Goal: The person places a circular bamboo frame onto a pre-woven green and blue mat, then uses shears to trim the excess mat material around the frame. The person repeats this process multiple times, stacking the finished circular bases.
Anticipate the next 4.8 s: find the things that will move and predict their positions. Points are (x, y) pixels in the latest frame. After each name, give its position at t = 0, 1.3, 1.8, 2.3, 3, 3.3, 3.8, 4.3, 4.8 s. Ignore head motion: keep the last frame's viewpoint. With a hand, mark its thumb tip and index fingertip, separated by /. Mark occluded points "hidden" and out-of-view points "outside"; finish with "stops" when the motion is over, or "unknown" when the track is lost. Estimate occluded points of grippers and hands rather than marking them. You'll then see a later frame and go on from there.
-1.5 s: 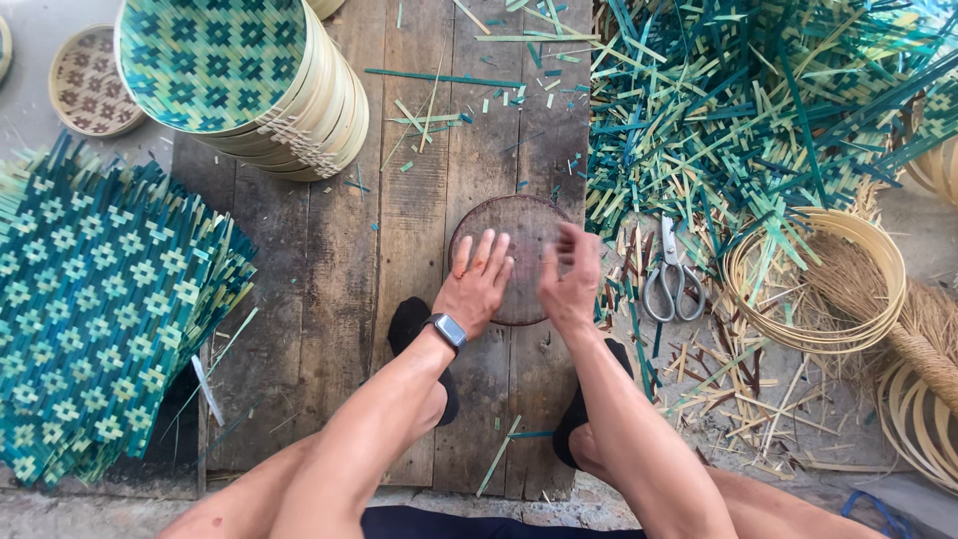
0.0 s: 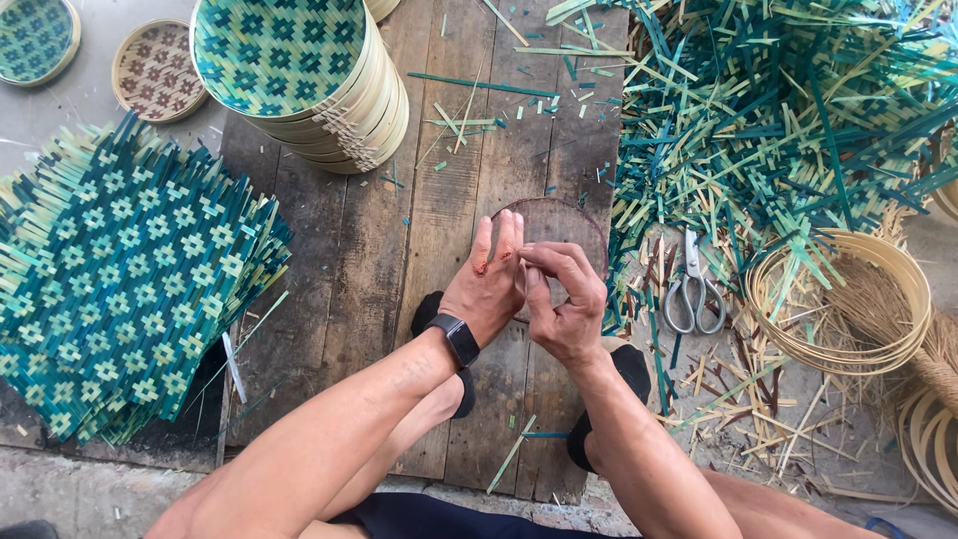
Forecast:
green and blue woven mat: (132, 277) (445, 141) (541, 257) stops
thin bamboo hoop: hidden hidden hidden hidden (957, 237) (948, 192) (652, 173) (587, 317) (639, 378)
left hand: (515, 274)/(516, 233) (415, 317)/(420, 264) (485, 271)/(471, 248) (468, 263)/(462, 257) (454, 226)/(417, 208) (552, 216)/(544, 198) (569, 184)/(586, 180) (591, 223)/(594, 207) (583, 206)/(591, 287)
right hand: (533, 266)/(526, 250) (680, 241)/(655, 245) (606, 283)/(606, 277) (668, 254)/(677, 255) outside outside (726, 228)/(782, 169) (629, 229)/(632, 213) (591, 276)/(589, 257)

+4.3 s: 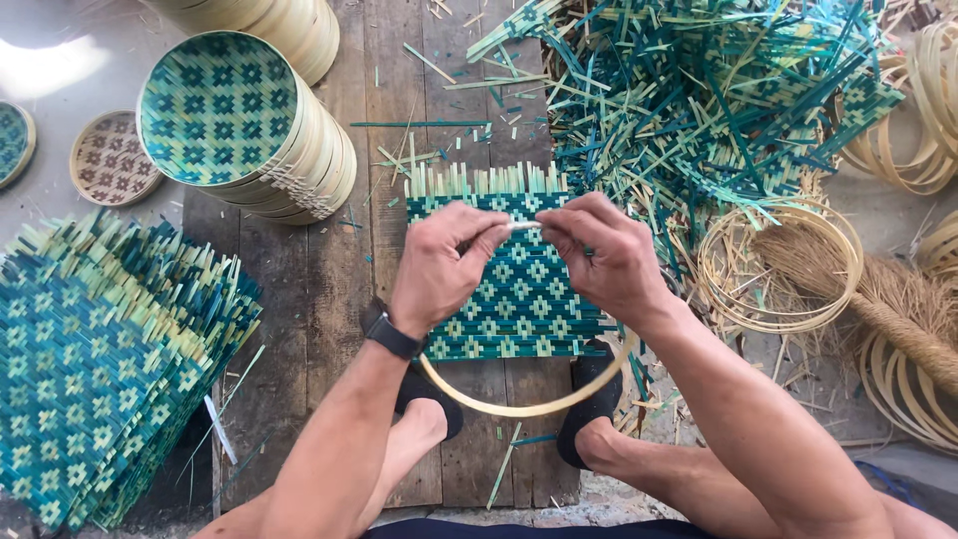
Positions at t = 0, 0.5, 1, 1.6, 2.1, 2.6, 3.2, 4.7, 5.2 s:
thin bamboo hoop: (524, 319) (584, 367) (546, 286) (532, 306) (500, 274) (495, 280) stops
left hand: (509, 234)/(510, 220) (504, 220)/(529, 292) (466, 226)/(488, 242) (459, 226)/(445, 255) (437, 263)/(431, 259) (433, 275)/(428, 275) (430, 278)/(422, 273) (479, 220)/(478, 215) (483, 214)/(482, 221)
right hand: (546, 233)/(545, 219) (524, 281)/(516, 264) (581, 201)/(580, 200) (598, 226)/(608, 259) (563, 257)/(569, 251) (553, 265)/(559, 259) (554, 263)/(561, 258) (462, 332)/(460, 296) (509, 217)/(504, 209)

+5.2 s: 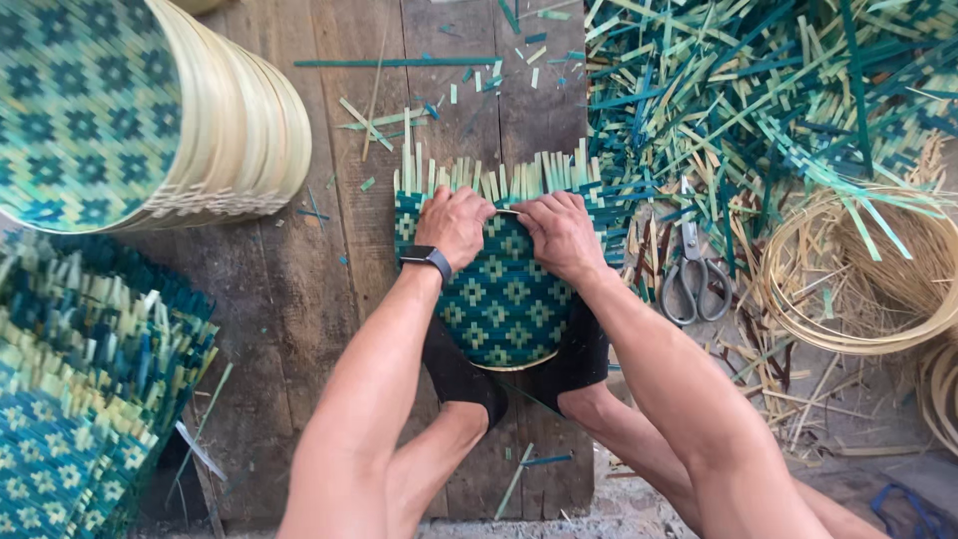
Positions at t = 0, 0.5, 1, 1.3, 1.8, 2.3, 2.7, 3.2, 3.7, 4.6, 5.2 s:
green and blue woven mat: (504, 277) (500, 286) (496, 295) (497, 296) (498, 310) (503, 303) (501, 305) (491, 306) (506, 298) (528, 318) (547, 304)
thin bamboo hoop: (506, 289) (501, 295) (497, 302) (497, 303) (502, 311) (507, 304) (505, 306) (493, 308) (506, 298) hidden hidden
left hand: (488, 206)/(488, 211) (486, 209)/(479, 216) (486, 217)/(479, 218) (487, 221)/(462, 210) (432, 257)/(432, 265) (427, 269)/(421, 275) (425, 276)/(428, 294) (394, 326)/(381, 316) (423, 281)/(417, 274) (416, 301)/(411, 294) (478, 295)/(445, 281)
right hand: (523, 217)/(517, 205) (543, 218)/(552, 235) (543, 219)/(547, 238) (517, 207)/(525, 207) (437, 250)/(474, 235) (435, 235)/(473, 230) (437, 242)/(479, 239) (693, 315)/(721, 310) (590, 316)/(599, 298) (505, 350)/(563, 281) (531, 340)/(557, 271)

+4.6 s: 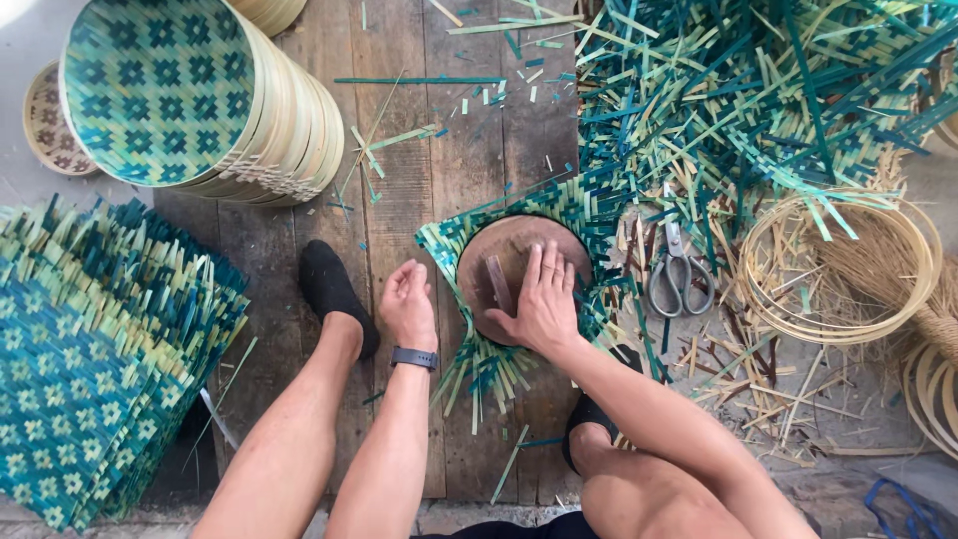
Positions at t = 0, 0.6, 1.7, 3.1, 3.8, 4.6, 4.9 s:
round wooden mold disc: (522, 279) (537, 272) (528, 258) (538, 269) (524, 274) stops
green and blue woven mat: (516, 284) (536, 276) (523, 267) (530, 276) (515, 276) stops
gray-handled metal shears: (678, 269) (678, 269) (624, 285) (593, 241) (620, 252) (602, 248) (582, 235)
left hand: (418, 269)/(414, 264) (472, 260)/(444, 248) (571, 277)/(520, 225) (552, 312)/(553, 244) (557, 284)/(520, 243) (546, 309)/(540, 251) (542, 313)/(546, 259)
right hand: (495, 310)/(546, 244) (519, 303)/(543, 241) (621, 299)/(646, 280) (628, 265)/(649, 248) (638, 266)/(658, 245) (629, 257)/(642, 239) (611, 253)/(623, 229)

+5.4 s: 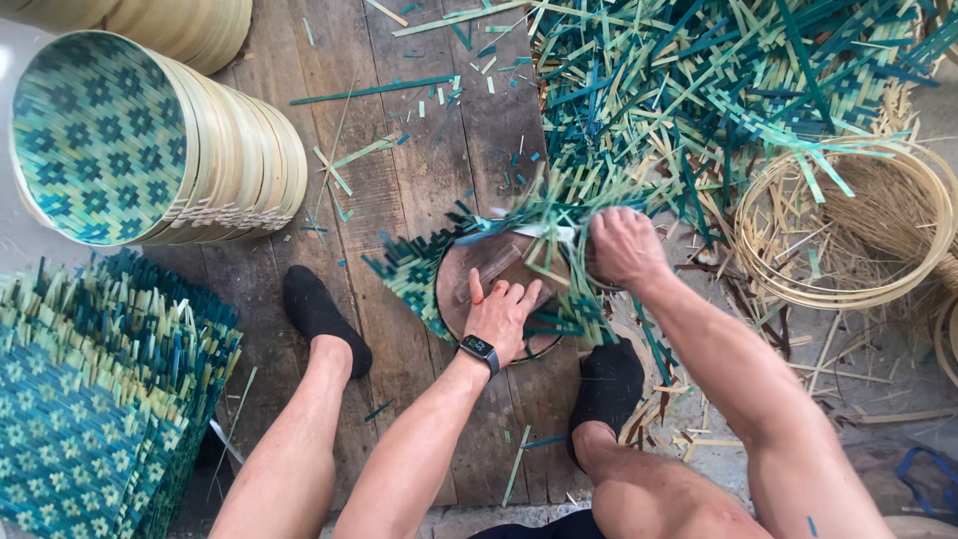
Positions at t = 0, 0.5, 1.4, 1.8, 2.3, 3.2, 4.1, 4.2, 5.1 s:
round wooden mold disc: (501, 293) (505, 289) (504, 297) (506, 302) (500, 302) (501, 304) (500, 311) (497, 305) (521, 327)
thin bamboo hoop: hidden hidden hidden hidden hidden (501, 304) (500, 311) (497, 305) (521, 327)
gray-handled metal shears: (569, 237) (554, 233) (585, 241) (567, 243) (537, 243) (537, 241) hidden hidden (655, 253)
left hand: (512, 328)/(535, 282) (552, 305)/(487, 254) (528, 343)/(525, 268) (527, 347)/(527, 272) (543, 314)/(491, 266) (529, 346)/(519, 276) (515, 351)/(530, 294) (517, 339)/(524, 284) (513, 270)/(508, 256)
right hand: (598, 249)/(606, 227) (598, 251)/(610, 221) (621, 281)/(634, 228) (599, 263)/(616, 244) (609, 260)/(608, 235) (602, 256)/(598, 232) (677, 160)/(683, 148) (709, 138)/(732, 136) (564, 289)/(574, 289)

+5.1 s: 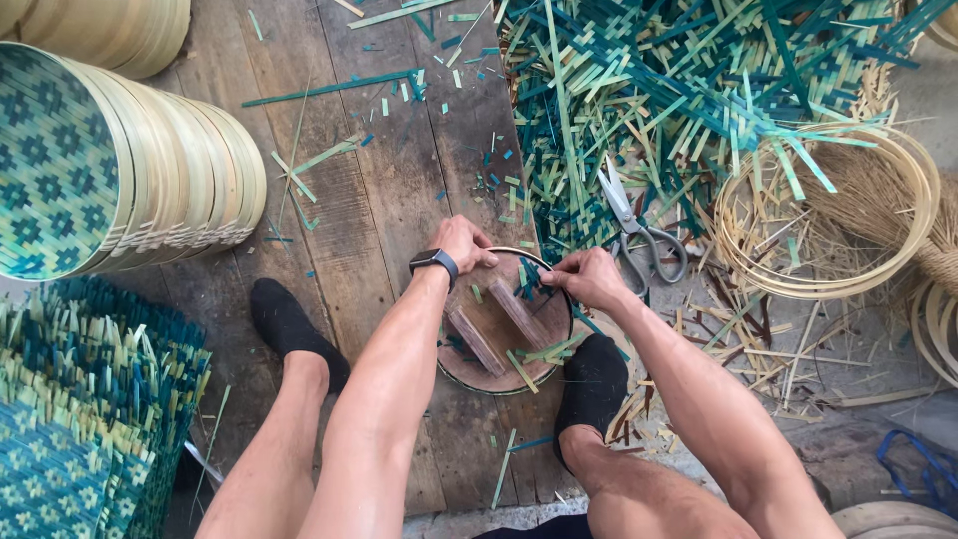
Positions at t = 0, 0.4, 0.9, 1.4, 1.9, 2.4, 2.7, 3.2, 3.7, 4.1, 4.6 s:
round wooden mold disc: (503, 320) (497, 320) (498, 316) (499, 320) (499, 316) (499, 296) (497, 296) (503, 324) (675, 273) (647, 298) (547, 298)
green and blue woven mat: hidden hidden hidden hidden hidden hidden hidden hidden (463, 299) (442, 238) outside
thin bamboo hoop: (503, 320) (496, 322) (498, 318) (499, 322) (497, 321) (497, 304) (495, 304) (505, 316) (463, 299) (442, 238) outside
left hand: (491, 262)/(485, 248) (459, 252)/(450, 253) (479, 248)/(474, 251) (477, 248)/(474, 254) (439, 341)/(439, 342) (489, 362)/(486, 359) (487, 358)/(481, 359) (427, 297)/(439, 311) (390, 321)/(409, 314) (422, 296)/(434, 291) (464, 294)/(478, 287)
right hand: (544, 280)/(555, 278) (559, 308)/(565, 302) (557, 297)/(563, 285) (554, 287)/(558, 276) (566, 314)/(568, 318) (566, 309)/(570, 306) (560, 312)/(573, 302) (483, 355)/(499, 268) (703, 295)/(692, 231) (673, 318)/(670, 248) (611, 277)/(566, 276)

